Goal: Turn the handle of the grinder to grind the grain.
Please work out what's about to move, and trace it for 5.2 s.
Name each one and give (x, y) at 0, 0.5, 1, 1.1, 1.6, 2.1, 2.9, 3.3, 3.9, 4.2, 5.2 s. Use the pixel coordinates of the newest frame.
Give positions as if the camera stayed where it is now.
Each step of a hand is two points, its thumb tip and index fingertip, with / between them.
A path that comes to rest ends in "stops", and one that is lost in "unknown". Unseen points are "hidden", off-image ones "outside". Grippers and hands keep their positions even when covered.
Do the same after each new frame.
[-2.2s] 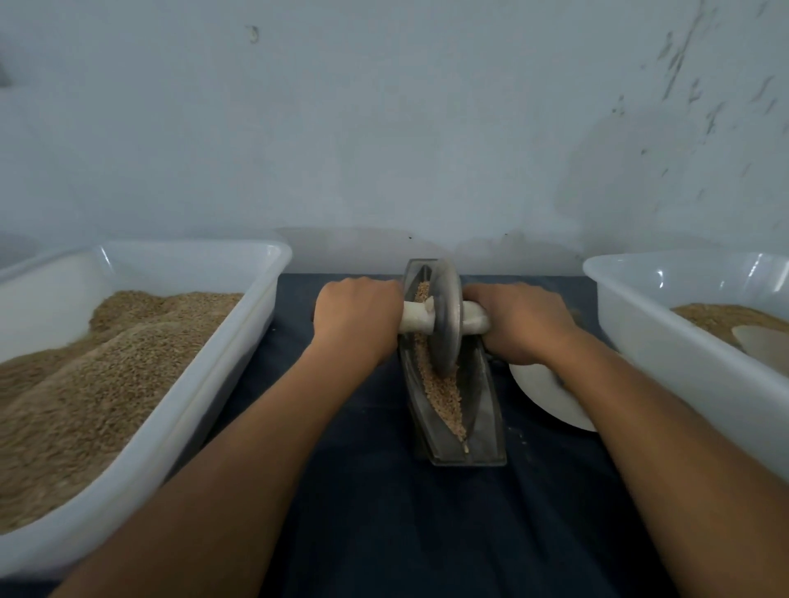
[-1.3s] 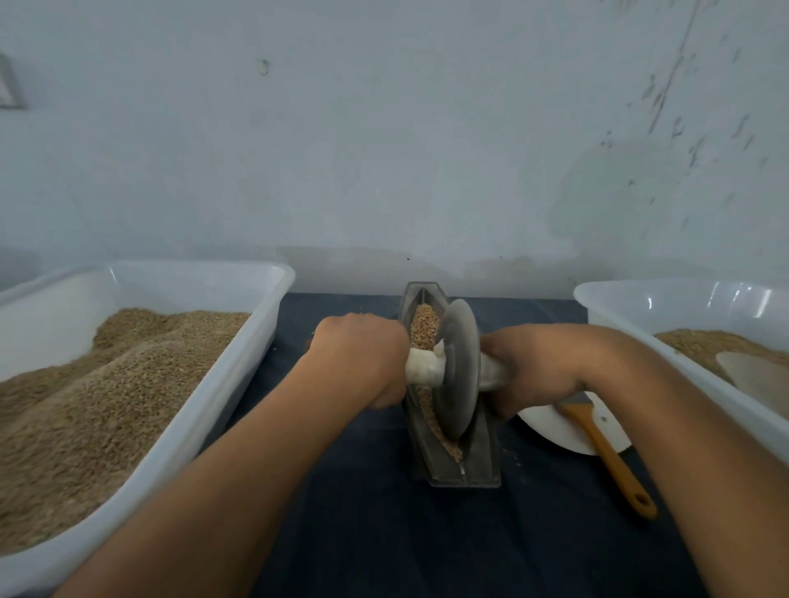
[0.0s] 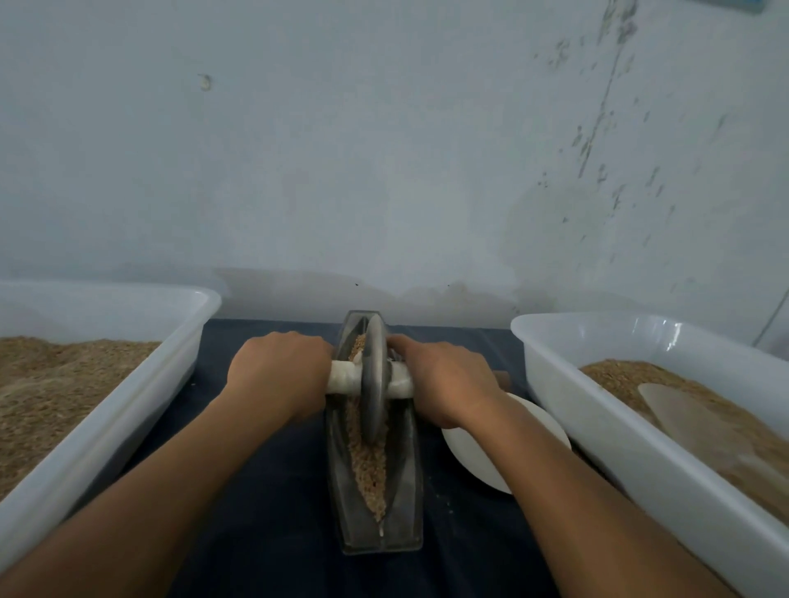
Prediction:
metal grinding wheel with axle handles: (374, 379) (376, 367) (378, 355) (378, 354) (377, 365) (378, 384) (382, 414) (380, 401) (376, 377) (377, 370) (377, 363)
left hand: (318, 390)/(323, 369) (318, 371)/(321, 354) (320, 354)/(324, 341) (322, 353)/(325, 340) (319, 369)/(322, 351) (310, 394)/(316, 371) (294, 440)/(307, 405) (304, 417)/(313, 386) (309, 384)/(316, 366) (312, 378)/(319, 356) (317, 368)/(322, 344)
right hand: (411, 389)/(377, 330) (401, 399)/(371, 339) (409, 391)/(374, 335) (408, 392)/(376, 334) (409, 396)/(373, 342) (408, 402)/(375, 346) (433, 461)/(394, 409) (428, 449)/(384, 384) (416, 392)/(382, 329) (415, 388)/(382, 329) (409, 384)/(381, 337)

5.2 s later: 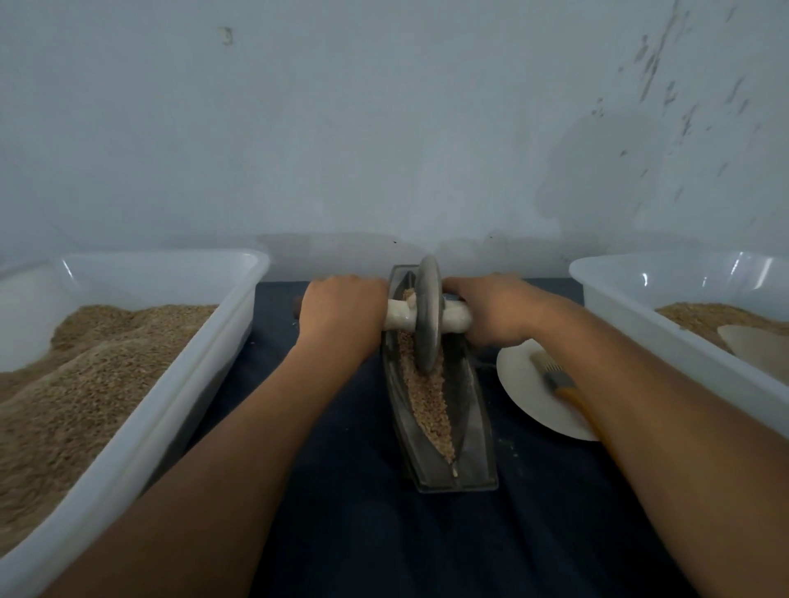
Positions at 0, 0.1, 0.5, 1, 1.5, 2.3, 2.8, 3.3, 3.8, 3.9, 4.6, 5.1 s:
metal grinding wheel with axle handles: (428, 316) (429, 317) (429, 326) (431, 341) (436, 355) (427, 351) (432, 338) (429, 327) (428, 317) stops
left hand: (368, 322)/(371, 299) (365, 323)/(371, 301) (362, 333)/(365, 314) (366, 356)/(365, 330) (372, 382)/(366, 347) (364, 375)/(363, 351) (368, 351)/(368, 329) (364, 334)/(368, 315) (368, 321)/(370, 302) (368, 319)/(371, 300) (374, 309)/(381, 287) (371, 313)/(371, 290)
right hand: (461, 335)/(429, 290) (459, 334)/(426, 294) (466, 339)/(428, 305) (458, 356)/(434, 322) (482, 393)/(447, 355) (465, 359)/(428, 313) (470, 349)/(426, 303) (475, 354)/(423, 307) (474, 350)/(427, 311) (473, 353)/(428, 312) (472, 350)/(424, 302) (469, 351)/(436, 321)

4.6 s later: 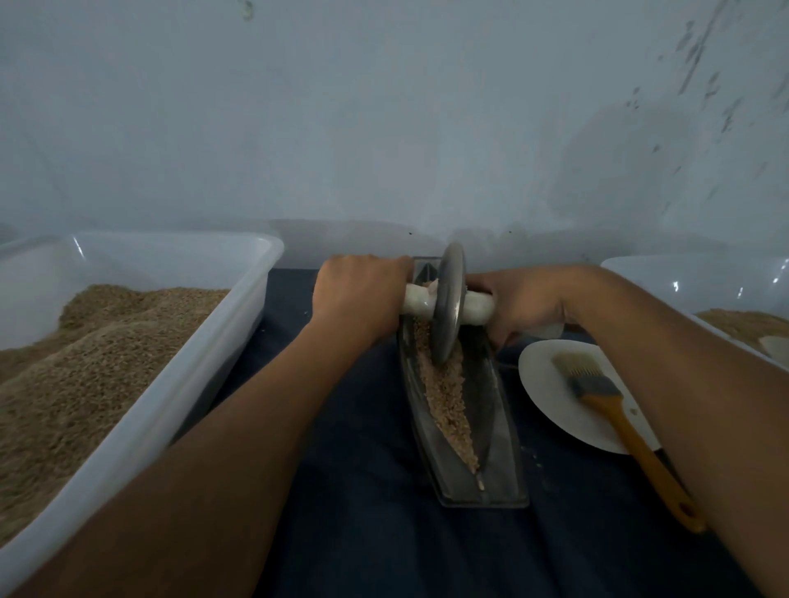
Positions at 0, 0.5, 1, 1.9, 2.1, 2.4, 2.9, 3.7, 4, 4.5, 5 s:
metal grinding wheel with axle handles: (449, 305) (447, 307) (451, 317) (456, 339) (466, 350) (459, 355) (461, 361) (460, 359) (462, 354) (453, 340) (451, 329)
left hand: (391, 301)/(399, 278) (387, 305)/(389, 281) (380, 315)/(384, 295) (380, 337)/(387, 315) (378, 342)/(391, 321) (378, 359)/(383, 328) (381, 372)/(382, 333) (386, 361)/(383, 332) (386, 355)/(384, 332) (388, 341)/(388, 317) (386, 328)/(387, 307)
right hand: (492, 349)/(443, 295) (490, 350)/(455, 317) (491, 343)/(469, 329) (489, 356)/(458, 323) (493, 373)/(466, 323) (488, 366)/(462, 316) (488, 366)/(473, 325) (491, 370)/(472, 326) (490, 369)/(475, 328) (489, 350)/(466, 314) (487, 353)/(453, 318)

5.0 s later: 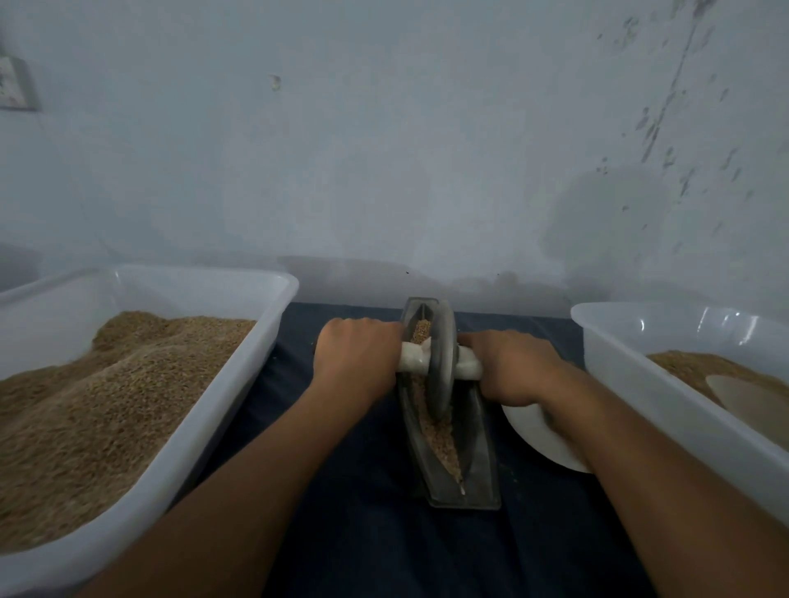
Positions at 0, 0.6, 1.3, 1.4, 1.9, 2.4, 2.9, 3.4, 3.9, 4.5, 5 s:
metal grinding wheel with axle handles: (443, 360) (440, 354) (443, 357) (443, 359) (446, 372) (446, 377) (444, 381) (444, 369) (442, 361) (440, 352) (439, 350)
left hand: (386, 357)/(388, 339) (385, 352)/(386, 334) (383, 352)/(385, 337) (383, 355)/(385, 338) (386, 369)/(387, 352) (383, 379)/(383, 361) (385, 384)/(384, 357) (383, 363)/(384, 353) (385, 353)/(385, 343) (386, 346)/(385, 335) (386, 341)/(388, 336)
right hand: (474, 382)/(444, 350) (484, 384)/(449, 357) (472, 373)/(451, 358) (469, 374)/(447, 350) (471, 381)/(451, 340) (470, 379)/(459, 351) (471, 384)/(468, 362) (472, 373)/(458, 345) (471, 368)/(455, 337) (470, 363)/(449, 329) (471, 366)/(446, 337)

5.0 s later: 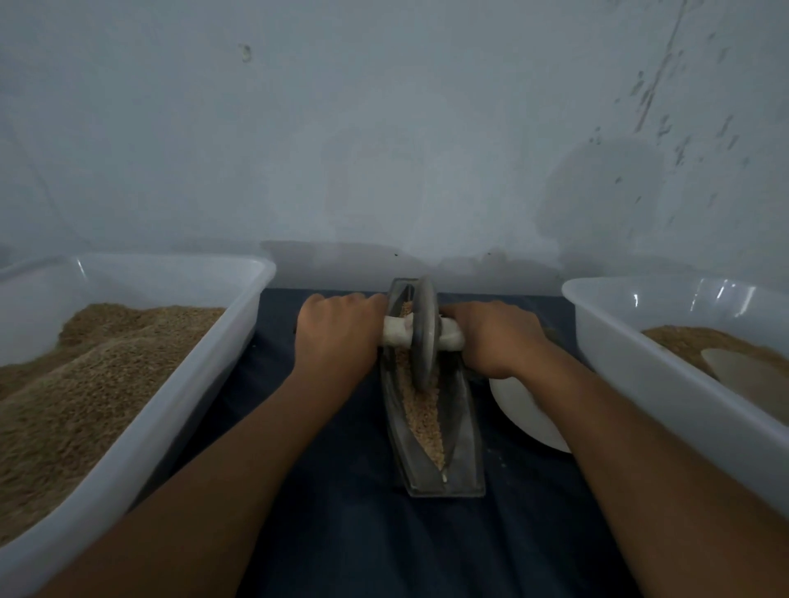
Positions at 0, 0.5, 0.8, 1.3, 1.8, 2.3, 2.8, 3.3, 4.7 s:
metal grinding wheel with axle handles: (424, 333) (423, 336) (424, 339) (428, 347) (430, 354) (431, 355) (428, 353) (426, 342) (429, 339)
left hand: (368, 325)/(369, 320) (365, 329)/(366, 323) (362, 337)/(366, 326) (361, 345)/(368, 330) (362, 357)/(367, 334) (362, 355)/(367, 335) (366, 350)/(367, 335) (366, 335)/(366, 327) (367, 336)/(365, 323)
right hand: (457, 349)/(432, 320) (463, 359)/(435, 335) (461, 360)/(437, 340) (458, 362)/(440, 341) (457, 360)/(439, 348) (456, 363)/(439, 347) (457, 361)/(437, 341) (454, 355)/(434, 330) (459, 359)/(432, 341)

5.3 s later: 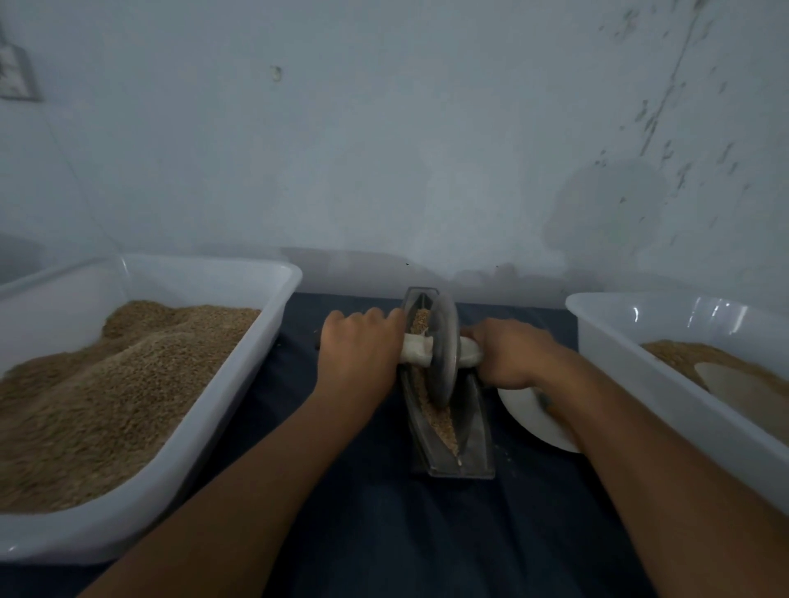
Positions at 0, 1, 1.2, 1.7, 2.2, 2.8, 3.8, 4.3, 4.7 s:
metal grinding wheel with axle handles: (444, 350) (445, 359) (444, 360) (445, 367) (445, 371) (448, 374) (457, 378) (456, 379) (452, 374)
left hand: (383, 345)/(386, 333) (383, 359)/(389, 340) (385, 360)/(389, 341) (388, 371)/(386, 346) (389, 377)/(386, 342) (390, 376)/(386, 344) (392, 376)/(384, 350) (393, 378)/(384, 351) (388, 375)/(386, 353)
right hand: (470, 371)/(448, 350) (469, 367)/(452, 349) (469, 369)/(447, 337) (471, 375)/(456, 349) (478, 381)/(461, 359) (488, 392)/(478, 376) (497, 407)/(487, 384) (493, 407)/(480, 382) (478, 401)/(468, 368)

